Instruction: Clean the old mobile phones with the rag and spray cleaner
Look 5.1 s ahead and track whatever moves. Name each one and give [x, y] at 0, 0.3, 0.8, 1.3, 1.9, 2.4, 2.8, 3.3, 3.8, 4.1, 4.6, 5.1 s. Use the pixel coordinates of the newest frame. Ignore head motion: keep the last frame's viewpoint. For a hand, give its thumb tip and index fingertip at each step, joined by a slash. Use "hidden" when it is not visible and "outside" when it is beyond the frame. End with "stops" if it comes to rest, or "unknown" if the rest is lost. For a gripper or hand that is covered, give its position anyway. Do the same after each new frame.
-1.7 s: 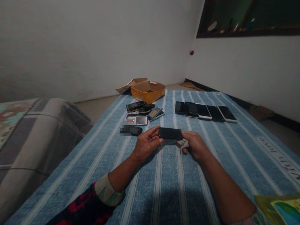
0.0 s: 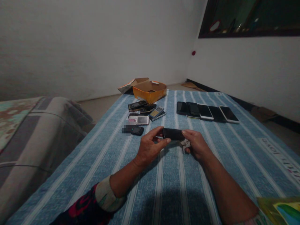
black mobile phone: [173, 134] [170, 136] [170, 141] [170, 141] [168, 142] [168, 140] [166, 141] [167, 140] [168, 139] [168, 139] [169, 140] [169, 142]
small whitish rag: [185, 144] [184, 141] [186, 132] [176, 135] [177, 135] [177, 134] [169, 136] [171, 136] [183, 133] [182, 131] [176, 135] [178, 139]
left hand: [169, 140]/[165, 129] [164, 140]/[165, 134] [166, 143]/[168, 139] [167, 142]/[168, 143] [166, 142]/[167, 143] [169, 148]/[166, 139] [168, 146]/[166, 141] [167, 146]/[166, 140] [167, 147]/[166, 139] [166, 146]/[166, 137] [165, 146]/[170, 138] [168, 144]/[169, 141]
right hand: [180, 131]/[178, 136] [180, 132]/[178, 131] [184, 130]/[182, 126] [178, 137]/[172, 137] [178, 138]/[171, 136] [180, 134]/[175, 129] [173, 141]/[166, 139] [171, 140]/[168, 139] [187, 136]/[179, 130] [183, 135]/[179, 124] [180, 136]/[172, 131] [180, 138]/[175, 137]

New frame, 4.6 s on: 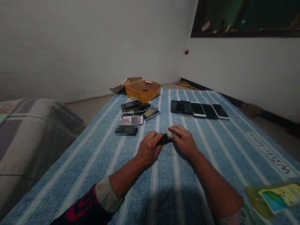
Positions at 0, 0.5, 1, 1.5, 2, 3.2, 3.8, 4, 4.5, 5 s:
black mobile phone: [163, 139] [163, 141] [161, 142] [159, 142] [164, 142] [159, 144] [160, 144] [159, 144] [163, 141] [162, 142]
small whitish rag: [170, 134] [172, 137] [167, 134] [164, 139] hidden hidden [167, 137] [168, 136] [170, 136] [172, 136]
left hand: [160, 145]/[165, 137] [162, 143]/[164, 140] [161, 143]/[161, 146] [160, 144]/[160, 144] [154, 146]/[153, 151] [156, 146]/[155, 150] [157, 147]/[155, 150] [156, 147]/[155, 151] [152, 148]/[152, 153] [156, 149]/[155, 150]
right hand: [174, 135]/[166, 130] [174, 137]/[169, 136] [161, 143]/[158, 146] [168, 139]/[165, 141] [155, 148]/[153, 151] [163, 142]/[161, 145] [167, 139]/[164, 142] [159, 146]/[157, 146] [154, 150]/[151, 151] [178, 137]/[170, 134]

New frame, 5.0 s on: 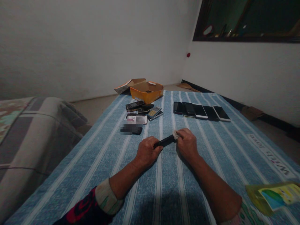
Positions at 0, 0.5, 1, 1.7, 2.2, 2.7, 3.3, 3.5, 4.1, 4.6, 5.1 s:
black mobile phone: [165, 141] [165, 140] [159, 140] [154, 144] [156, 139] [157, 139] [154, 145] [156, 143] [156, 144] [150, 146] [154, 143]
small whitish rag: [175, 135] [177, 134] [164, 140] [159, 140] [162, 139] [164, 137] [159, 143] [163, 141] [164, 141] [157, 145] [161, 141]
left hand: [160, 147]/[159, 148] [160, 145]/[159, 146] [161, 141]/[161, 142] [162, 142]/[163, 142] [161, 140]/[162, 141] [165, 138]/[167, 137] [159, 144]/[161, 145] [159, 145]/[161, 146] [158, 145]/[158, 148] [150, 149]/[152, 150] [155, 144]/[157, 146]
right hand: [181, 137]/[173, 133] [179, 135]/[174, 131] [169, 141]/[161, 138] [163, 148]/[155, 143] [168, 141]/[160, 143] [169, 140]/[161, 141] [163, 145]/[156, 147] [168, 142]/[161, 143] [169, 142]/[160, 141] [162, 148]/[151, 141] [167, 143]/[158, 139]

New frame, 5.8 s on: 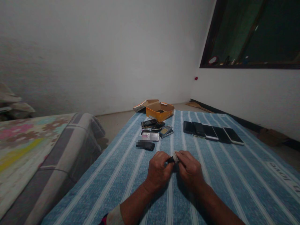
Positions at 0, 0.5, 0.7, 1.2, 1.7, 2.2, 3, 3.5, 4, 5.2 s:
right hand: [181, 160]/[171, 155] [181, 159]/[172, 155] [180, 161]/[170, 154] [184, 158]/[176, 152] [176, 164]/[175, 152] [176, 165]/[166, 159] [180, 161]/[171, 156] [178, 161]/[171, 161] stops

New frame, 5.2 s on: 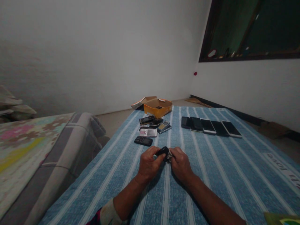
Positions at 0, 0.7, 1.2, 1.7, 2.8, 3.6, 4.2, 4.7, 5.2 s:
black mobile phone: [162, 152] [159, 153] [158, 155] [166, 155] [167, 156] stops
small whitish rag: [169, 156] [165, 154] [163, 153] [164, 156] hidden [180, 150] [165, 155] [164, 155] [177, 150]
left hand: [164, 153]/[164, 155] [161, 157]/[163, 156] [159, 159]/[157, 162] [162, 160]/[161, 163] [164, 159]/[163, 161] stops
right hand: [174, 157]/[167, 156] [169, 157]/[162, 152] [164, 160]/[160, 154] [168, 158]/[163, 159] [173, 156]/[169, 155] [183, 151]/[176, 148] [169, 159]/[163, 156] [169, 159]/[163, 154] [181, 150]/[175, 147]

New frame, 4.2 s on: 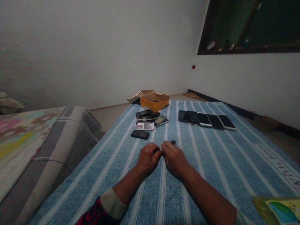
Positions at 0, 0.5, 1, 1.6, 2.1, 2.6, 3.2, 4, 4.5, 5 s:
small whitish rag: [162, 148] [160, 147] [173, 143] [162, 143] [160, 147] hidden hidden [167, 142] [158, 148] [168, 144]
right hand: [165, 151]/[160, 149] [165, 151]/[159, 147] [177, 143]/[171, 140] [164, 148]/[159, 146] [163, 149]/[158, 151] [162, 150]/[159, 152] [163, 148]/[160, 151] [170, 144]/[166, 147] [161, 151]/[156, 153] [170, 145]/[166, 146]

